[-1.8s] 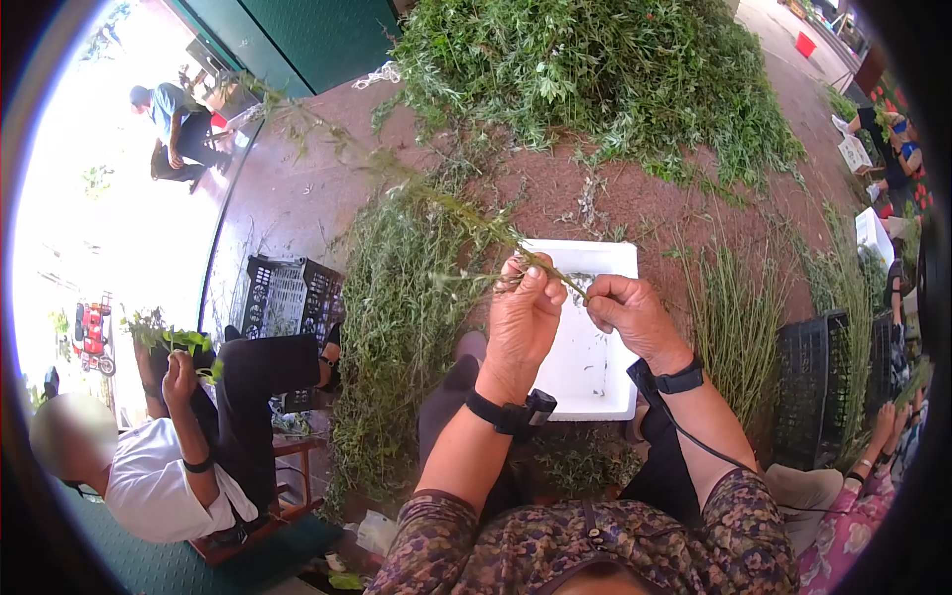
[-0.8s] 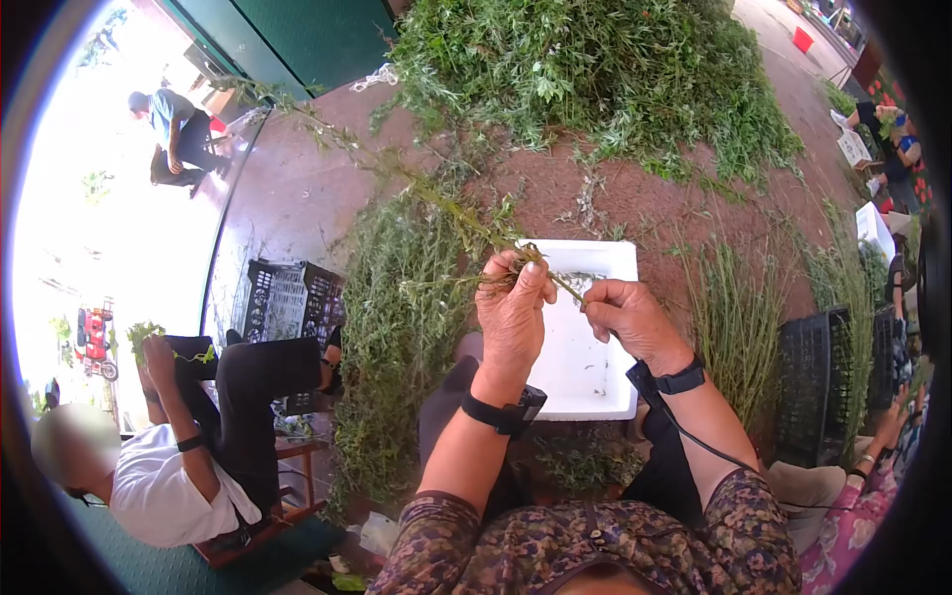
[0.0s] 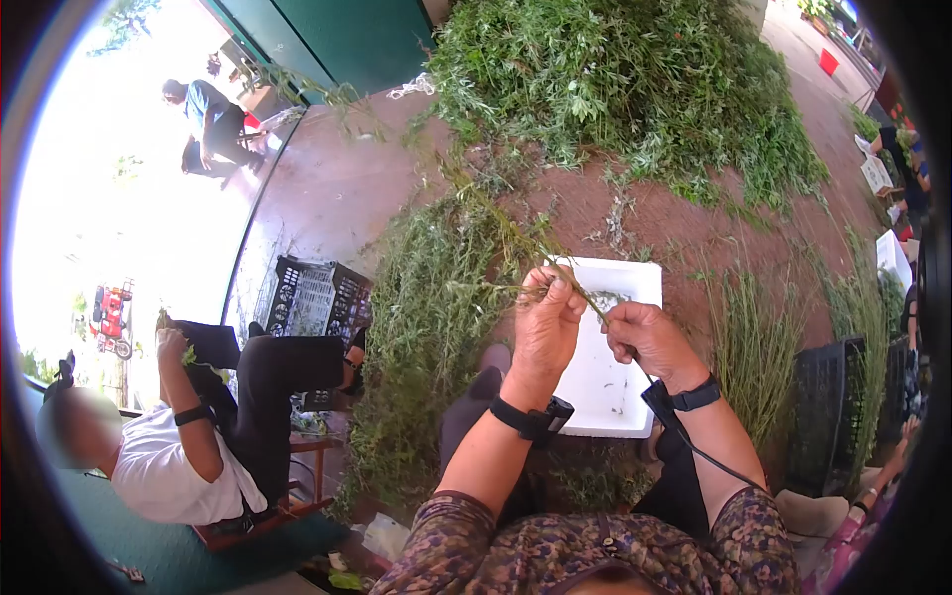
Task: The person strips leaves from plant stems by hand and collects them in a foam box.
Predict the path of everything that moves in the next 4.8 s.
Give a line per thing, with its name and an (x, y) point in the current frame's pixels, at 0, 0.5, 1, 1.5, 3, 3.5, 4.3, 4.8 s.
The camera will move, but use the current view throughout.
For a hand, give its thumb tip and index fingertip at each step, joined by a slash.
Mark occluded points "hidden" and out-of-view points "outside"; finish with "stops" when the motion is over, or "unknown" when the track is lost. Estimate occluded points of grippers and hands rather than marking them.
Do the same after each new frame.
long leafy plant stem: (498, 216) (550, 191) (499, 226) (507, 235) (647, 142) (698, 303) (615, 231) (560, 241)
left hand: (563, 280)/(554, 276) (597, 295)/(590, 294) (554, 278)/(546, 269) (548, 272)/(553, 272) (620, 436)/(622, 433) (592, 451)/(592, 450) (628, 305)/(631, 284) (607, 282)/(606, 276)
right hand: (611, 322)/(607, 330) (621, 312)/(614, 326) (619, 328)/(616, 337) (619, 325)/(619, 331) (689, 272)/(682, 279) (705, 265)/(699, 273) (659, 309)/(658, 305) (670, 331)/(668, 325)

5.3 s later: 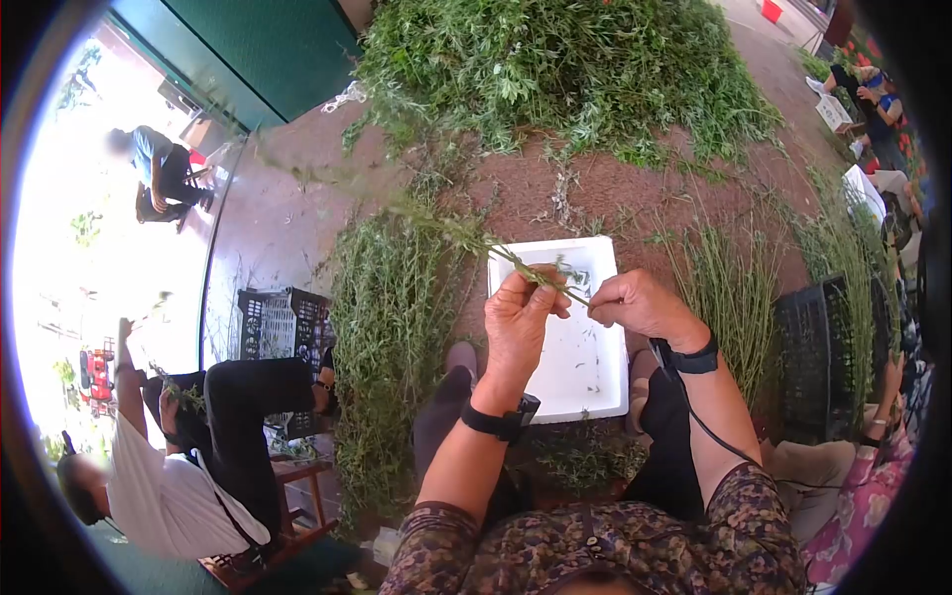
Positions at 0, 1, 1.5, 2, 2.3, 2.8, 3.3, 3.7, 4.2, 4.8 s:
long leafy plant stem: (469, 238) (445, 238) (465, 226) (485, 225) (488, 203) (485, 231) (489, 219) (438, 237) (495, 224) (436, 229)
left hand: (552, 282)/(553, 269) (512, 274)/(523, 264) (523, 280)/(540, 284) (551, 301)/(555, 301) (545, 282)/(554, 278) (546, 294)/(548, 299) (575, 318)/(542, 276) (528, 277)/(536, 271) (541, 280)/(531, 262) (508, 280)/(486, 245)
right hand: (600, 317)/(593, 316) (589, 315)/(588, 314) (587, 328)/(580, 329) (577, 316)/(574, 316) (582, 301)/(581, 304) (582, 311)/(583, 313) (590, 295)/(584, 292) (589, 311)/(583, 309) stops

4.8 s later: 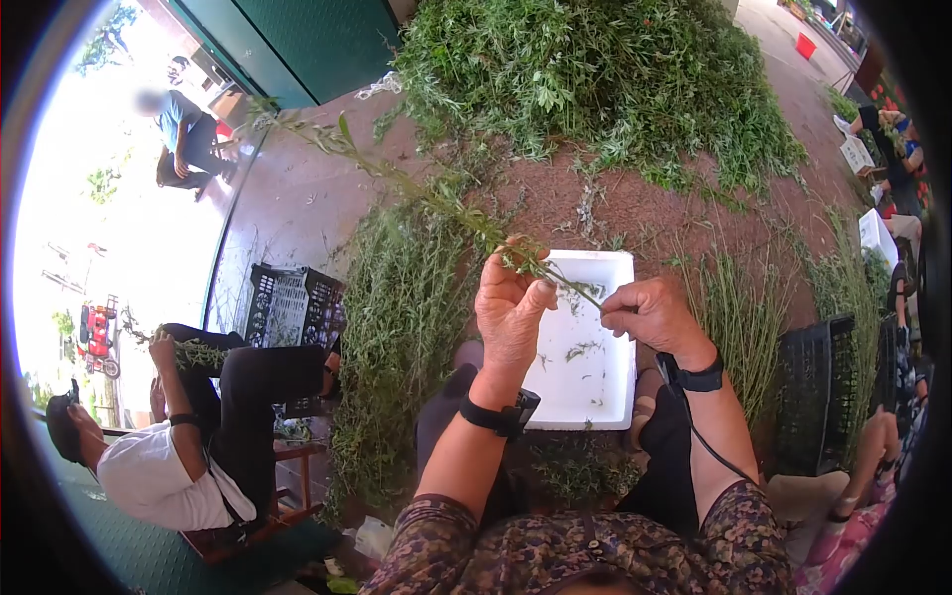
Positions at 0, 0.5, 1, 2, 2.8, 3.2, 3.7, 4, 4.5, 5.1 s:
long leafy plant stem: (476, 223) (480, 227) (510, 212) (492, 232) (490, 278) (531, 275) (536, 280) (537, 278) (551, 287) (528, 239)
left hand: (545, 280)/(525, 244) (537, 275)/(543, 268) (567, 290)/(574, 290) (554, 282)/(550, 270) (446, 255)/(456, 242) (490, 259)/(491, 248) (494, 260)/(503, 251) (511, 267)/(521, 265) (537, 275)/(540, 272) (572, 293)/(577, 294)
right hand: (608, 321)/(605, 315) (608, 329)/(605, 329) (606, 317)/(607, 318) (610, 324)/(609, 319) (632, 321)/(631, 316) (645, 321)/(644, 320) (637, 324)/(633, 322) (624, 335)/(618, 332) (606, 335)/(611, 342) (601, 333)/(598, 337)

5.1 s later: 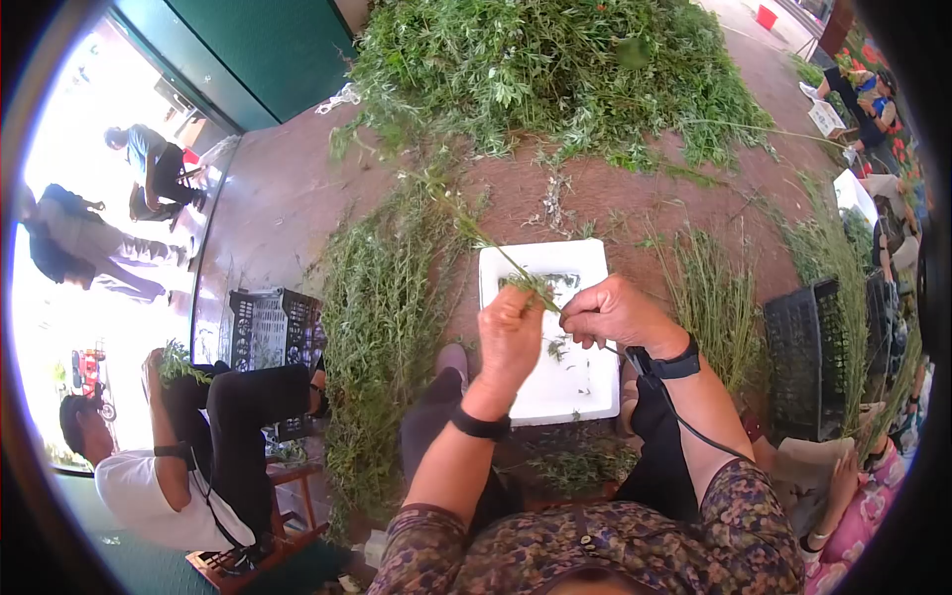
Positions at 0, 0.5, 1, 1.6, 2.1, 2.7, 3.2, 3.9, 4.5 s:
long leafy plant stem: (483, 238) (500, 259) (508, 274) (508, 262) (522, 241) (479, 265) (485, 284) (540, 286) (457, 284)
left hand: (535, 288)/(540, 289) (538, 292)/(499, 252) (509, 285)/(514, 298) (541, 303)/(541, 311) (549, 307)/(544, 328) (522, 295)/(524, 287) (540, 302)/(542, 308) (550, 306)/(551, 307) (547, 301)/(525, 265)
right hand: (569, 326)/(567, 330) (571, 331)/(571, 335) (567, 325)/(564, 331) (560, 308)/(560, 314) (573, 292)/(573, 292) (572, 306)/(569, 303) (579, 308)/(579, 313) (581, 290)/(573, 287) (582, 303)/(580, 300)

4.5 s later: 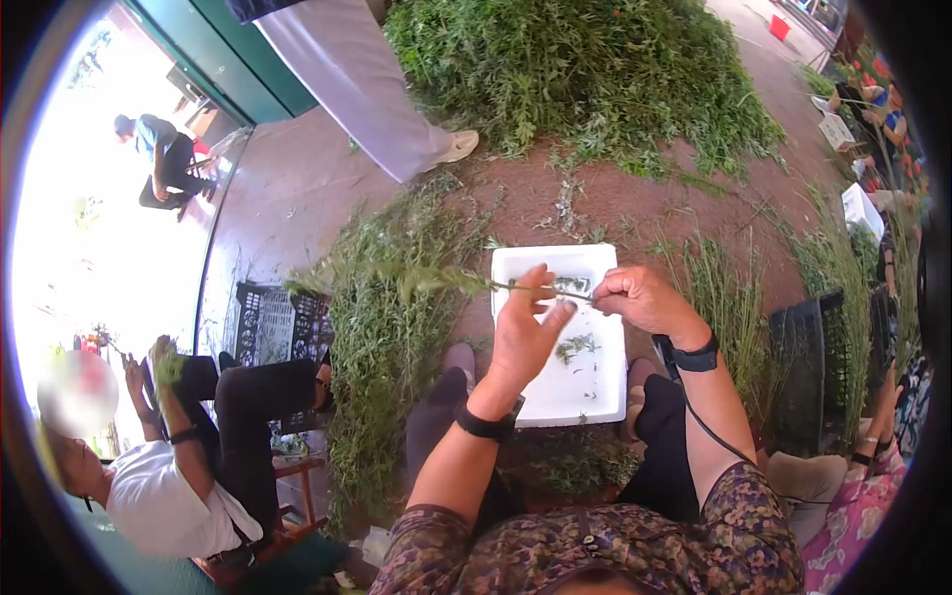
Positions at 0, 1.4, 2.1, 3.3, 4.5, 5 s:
long leafy plant stem: (476, 283) (502, 257) (497, 269) (486, 272) (527, 291) (516, 280)
left hand: (565, 303)/(544, 267) (539, 291)/(535, 299) (517, 287)/(508, 264) (505, 284)/(500, 267) (536, 307)/(531, 295) (520, 288)/(520, 290)
right hand: (599, 306)/(596, 303) (578, 323)/(575, 325) (585, 317)/(581, 317) (588, 323)/(588, 318) (572, 318)/(571, 324) (553, 323)/(555, 322)

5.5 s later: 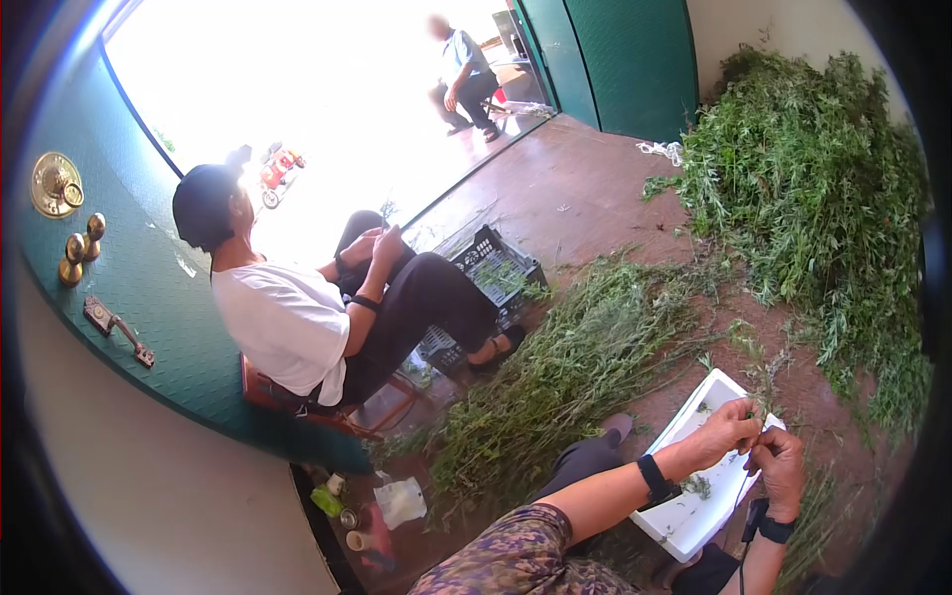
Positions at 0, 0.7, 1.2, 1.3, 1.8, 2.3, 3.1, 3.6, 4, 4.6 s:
left hand: (761, 425)/(761, 426) (764, 440)/(762, 437) (766, 427)/(769, 420) (767, 429)/(769, 421) (766, 430)/(769, 420) (768, 429)/(767, 426) (772, 421)/(773, 415) (766, 425)/(764, 428) (758, 406)/(759, 397) (766, 416)/(763, 415)

